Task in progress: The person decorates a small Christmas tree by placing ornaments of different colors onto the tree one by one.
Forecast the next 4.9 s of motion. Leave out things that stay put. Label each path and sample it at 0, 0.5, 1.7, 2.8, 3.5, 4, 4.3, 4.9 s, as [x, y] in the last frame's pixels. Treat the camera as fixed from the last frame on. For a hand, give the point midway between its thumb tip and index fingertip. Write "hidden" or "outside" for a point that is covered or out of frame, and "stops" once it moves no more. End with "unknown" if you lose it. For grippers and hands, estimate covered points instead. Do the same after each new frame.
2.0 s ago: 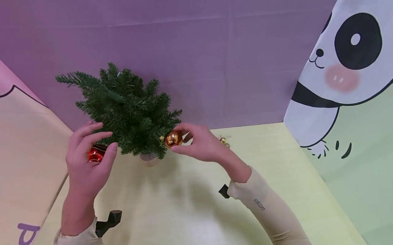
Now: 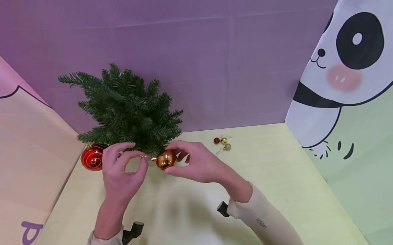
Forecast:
shiny copper ball ornament: [166, 160] [158, 170] [157, 184] [159, 162] [161, 159] [161, 160] [162, 161] [160, 159]
left hand: [139, 155] [134, 156] [147, 167] [149, 154] [150, 144] [152, 145] [155, 150] [149, 147]
right hand: [161, 162] [155, 171] [147, 174] [149, 151] stops

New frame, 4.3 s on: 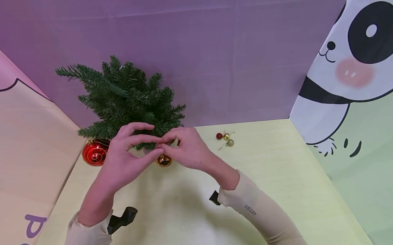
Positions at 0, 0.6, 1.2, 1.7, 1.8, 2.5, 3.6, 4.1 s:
shiny copper ball ornament: [164, 158] [162, 155] [160, 149] [156, 145] [155, 141] [155, 136] [153, 133] [155, 139]
left hand: [157, 147] [151, 144] [145, 138] [140, 128] [139, 125] [140, 119] [139, 114] [140, 118]
right hand: [155, 146] [153, 145] [151, 137] [147, 130] [146, 127] [148, 118] [151, 113] [150, 120]

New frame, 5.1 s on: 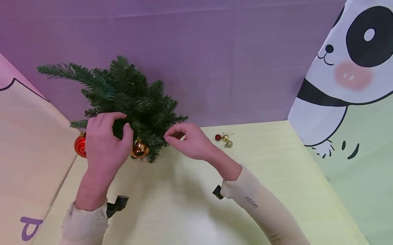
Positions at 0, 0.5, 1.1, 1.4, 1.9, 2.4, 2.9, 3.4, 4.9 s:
small glittery gold ball ornament: [229, 144] [229, 144] [229, 144] [229, 144] [229, 144] [230, 120] [228, 118] [228, 115] [240, 87]
small green Christmas tree: [128, 110] [127, 111] [129, 111] [131, 110] [135, 109] [137, 109] [140, 107] [141, 106] [147, 103]
left hand: [123, 121] [117, 121] [116, 121] [116, 121] [116, 123] [113, 122] [123, 116] stops
right hand: [161, 139] [189, 146] [212, 138] [218, 130] [218, 128] [214, 126] [213, 126] [213, 124] [212, 107]

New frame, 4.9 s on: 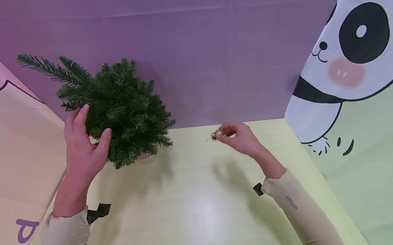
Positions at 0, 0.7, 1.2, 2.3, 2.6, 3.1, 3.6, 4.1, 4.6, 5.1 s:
small glittery gold ball ornament: [219, 133] [199, 135] [188, 135] [169, 138] [166, 138] [158, 140] [154, 141] [152, 141] [153, 142] [153, 145]
left hand: [95, 118] [98, 123] [101, 126] [112, 144] [116, 149] [128, 151] [135, 150] [133, 147] [131, 147] [128, 145]
right hand: [212, 135] [194, 136] [182, 136] [165, 139] [163, 140] [155, 140] [151, 141] [150, 141] [150, 142] [150, 146]

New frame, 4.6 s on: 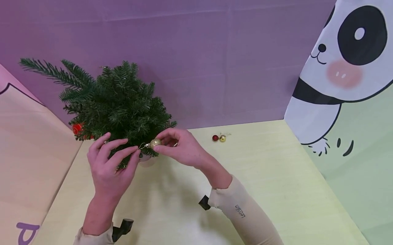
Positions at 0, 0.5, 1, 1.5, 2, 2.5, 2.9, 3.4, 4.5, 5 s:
small glittery gold ball ornament: [155, 144] [155, 147] [152, 152] [150, 157] [149, 155] [148, 152] [147, 148] [148, 139] stops
left hand: [133, 148] [130, 147] [134, 145] [139, 144] [137, 147] [135, 142] [132, 136] [132, 127] [129, 123] [132, 126]
right hand: [151, 144] [152, 147] [149, 148] [142, 150] [142, 147] [143, 142] [144, 137] [144, 130] [142, 124] [144, 126]

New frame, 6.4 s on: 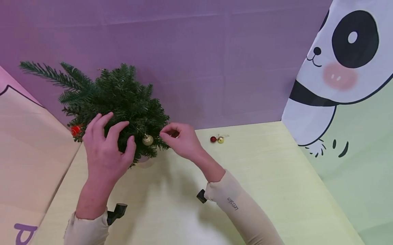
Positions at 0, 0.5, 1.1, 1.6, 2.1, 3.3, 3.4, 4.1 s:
small shiny gold ball ornament: [220, 140] [220, 140] [220, 140] [220, 140] [220, 140] [221, 117] [221, 113] [215, 99]
left hand: [125, 129] [122, 128] [121, 127] [121, 127] [117, 123] [103, 106] [103, 106] [99, 108]
right hand: [156, 135] [185, 137] [203, 133] [207, 128] [206, 124] [204, 126] [203, 125] [194, 118]

